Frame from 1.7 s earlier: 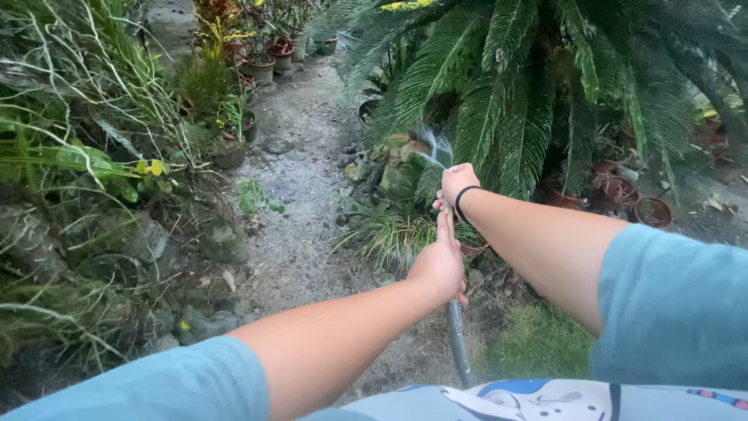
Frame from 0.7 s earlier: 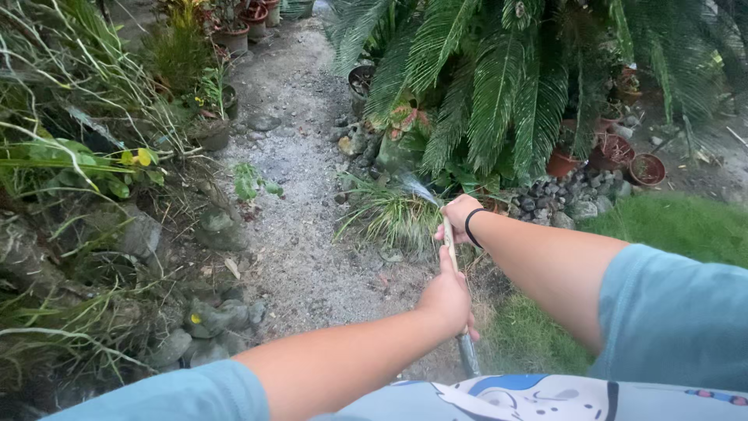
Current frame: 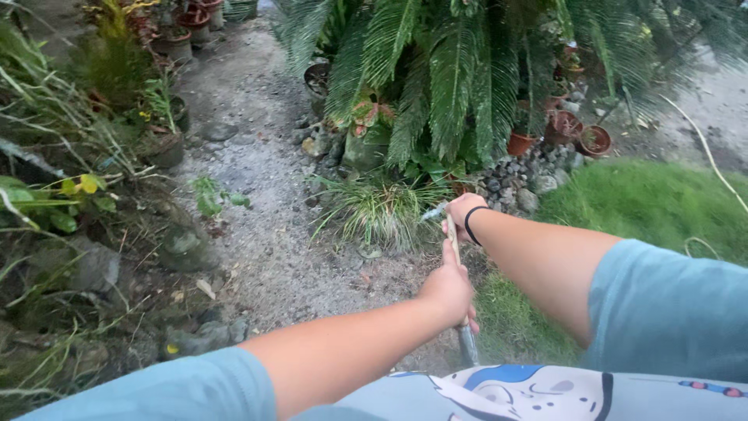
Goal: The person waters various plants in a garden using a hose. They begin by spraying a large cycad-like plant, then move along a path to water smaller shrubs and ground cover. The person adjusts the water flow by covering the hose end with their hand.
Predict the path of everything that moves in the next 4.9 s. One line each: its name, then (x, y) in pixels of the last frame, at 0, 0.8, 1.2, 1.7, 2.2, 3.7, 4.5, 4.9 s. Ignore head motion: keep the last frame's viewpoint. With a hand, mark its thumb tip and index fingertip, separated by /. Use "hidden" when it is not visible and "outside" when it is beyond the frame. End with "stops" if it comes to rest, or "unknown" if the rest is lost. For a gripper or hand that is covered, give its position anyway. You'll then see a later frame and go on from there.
garden hose: (465, 334) (484, 299) (498, 288) (481, 309) (466, 329) (334, 382) (324, 389) (306, 393)
left hand: (462, 272)/(447, 240) (500, 235)/(481, 208) (505, 223)/(480, 201) (473, 254)/(438, 233) (456, 284)/(418, 262) (250, 378)/(162, 394) outside outside
right hand: (445, 208)/(450, 205) (484, 180)/(481, 182) (468, 177)/(468, 176) (416, 210)/(414, 214) (394, 225)/(394, 232) (121, 329)/(123, 326) outside outside

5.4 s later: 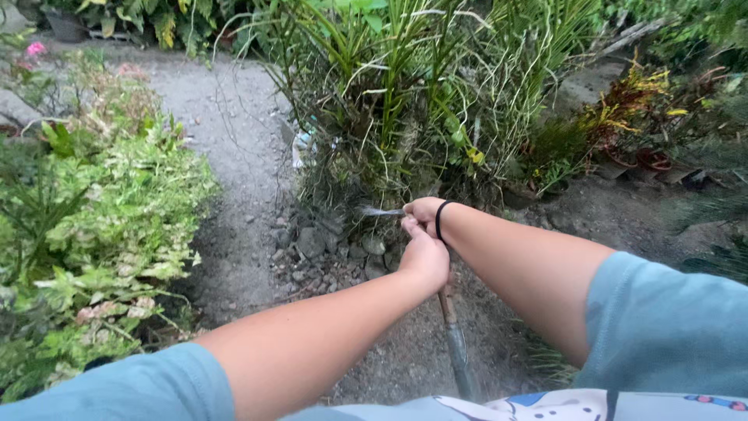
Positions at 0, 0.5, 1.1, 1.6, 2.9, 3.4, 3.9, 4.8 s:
garden hose: (450, 316) (411, 323) (412, 326) (426, 341) (457, 366) (469, 352) (478, 332) (495, 340)
left hand: (437, 238)/(402, 221) (403, 249)/(371, 225) (371, 235)/(398, 264) (399, 255)/(407, 276) (468, 301)/(436, 256) (478, 272)/(447, 229) (493, 252)/(457, 207) (520, 274)/(497, 231)
right hand: (404, 209)/(406, 215) (379, 213)/(383, 211) (359, 221)/(366, 220) (389, 243)/(391, 244) (447, 233)/(448, 232) (457, 205)/(456, 205) (472, 175)/(473, 173) (510, 219)/(512, 222)

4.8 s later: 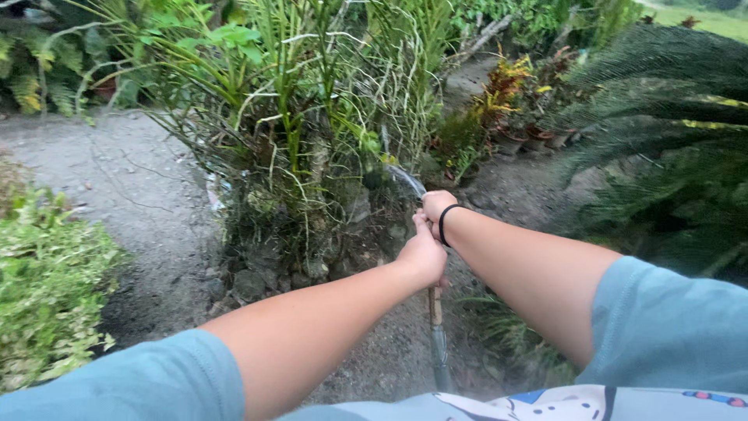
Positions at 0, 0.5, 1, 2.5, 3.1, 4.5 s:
garden hose: (436, 313) (442, 324) (449, 303) (346, 387) (298, 392) outside
left hand: (434, 249)/(408, 216) (444, 263)/(415, 216) (445, 232)/(410, 194) (300, 339)/(266, 333) outside outside
right hand: (423, 202)/(425, 203) (433, 192)/(434, 192) (427, 163)/(428, 163) (262, 309)/(264, 313) (193, 377)/(189, 383) outside

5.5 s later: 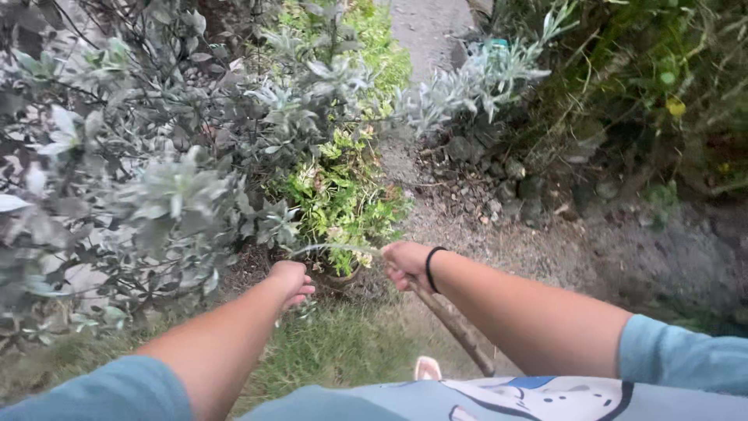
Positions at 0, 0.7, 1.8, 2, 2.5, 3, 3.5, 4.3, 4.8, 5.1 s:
garden hose: (444, 317) (446, 337) (417, 325) (398, 314) (384, 304) (400, 312) (431, 326) (477, 340) (483, 358) (511, 364)
left hand: (302, 269)/(308, 273) (316, 268)/(322, 270) (299, 266)/(306, 268) (287, 258)/(293, 262) (265, 267)/(270, 265) (295, 258)/(299, 258) (311, 251)/(315, 254) (336, 245)/(339, 250) (350, 256)/(355, 257) (364, 264)/(370, 268)
right hand: (382, 257)/(382, 259) (390, 272)/(392, 273) (354, 251)/(354, 252) (330, 243)/(334, 244) (315, 241)/(317, 240) (331, 245)/(334, 246) (363, 253)/(362, 256) (398, 262)/(397, 262) (406, 291)/(403, 293) (445, 312)/(449, 317)

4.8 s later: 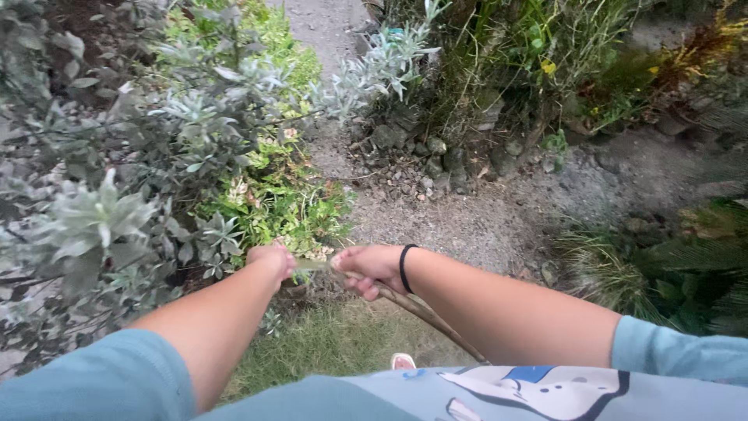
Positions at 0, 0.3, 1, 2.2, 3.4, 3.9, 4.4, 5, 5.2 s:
garden hose: (417, 309) (444, 309) (504, 291) (423, 143) (419, 118) (425, 119) (426, 130) (431, 136) (431, 138)
left hand: (281, 250)/(287, 250) (298, 255)/(305, 257) (341, 235)/(347, 236) (321, 134)/(327, 139) (316, 94)/(320, 99) (323, 102)/(327, 105) (325, 113)/(329, 115) (333, 114)/(338, 119) (335, 112)/(340, 117)
right hand: (337, 266)/(335, 270) (381, 279)/(385, 282) (450, 249)/(452, 253) (366, 93)/(365, 96) (364, 77)/(363, 81) (377, 66)/(378, 68) (386, 69)/(386, 73) (391, 75)/(391, 78) (386, 81)/(387, 84)

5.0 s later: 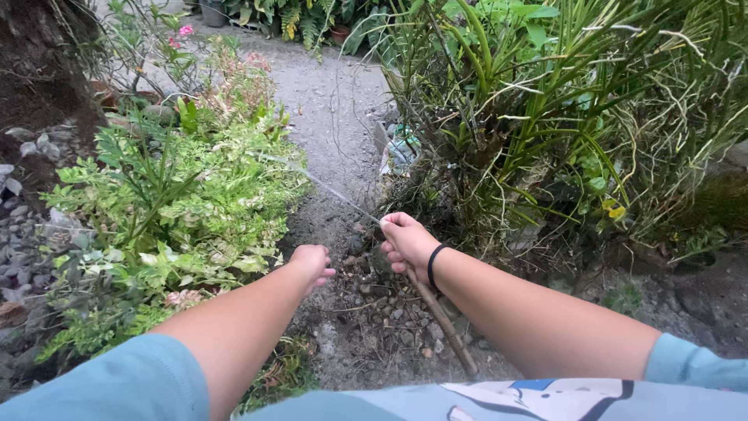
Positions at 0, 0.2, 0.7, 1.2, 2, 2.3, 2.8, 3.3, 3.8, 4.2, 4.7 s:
garden hose: (435, 308) (435, 310) (421, 319) (424, 322) (427, 327) (440, 330) (434, 317) (419, 309) (413, 306) (401, 305) (385, 304)
left hand: (321, 250)/(329, 253) (323, 248)/(331, 251) (294, 257)/(300, 256) (293, 236)/(303, 239) (330, 214)/(331, 211) (346, 216)/(353, 227) (317, 221)/(337, 230) (295, 207)/(318, 219) (280, 215)/(296, 228) (271, 221)/(286, 230) (311, 220)/(320, 233)
right hand: (383, 224)/(382, 227) (376, 231)/(378, 234) (349, 259)/(349, 262) (354, 248)/(354, 251) (358, 247)/(353, 246) (378, 247)/(376, 251) (368, 236)/(367, 238) (352, 231)/(350, 233) (340, 225)/(340, 227) (332, 229)/(332, 228) (319, 229)/(319, 231)

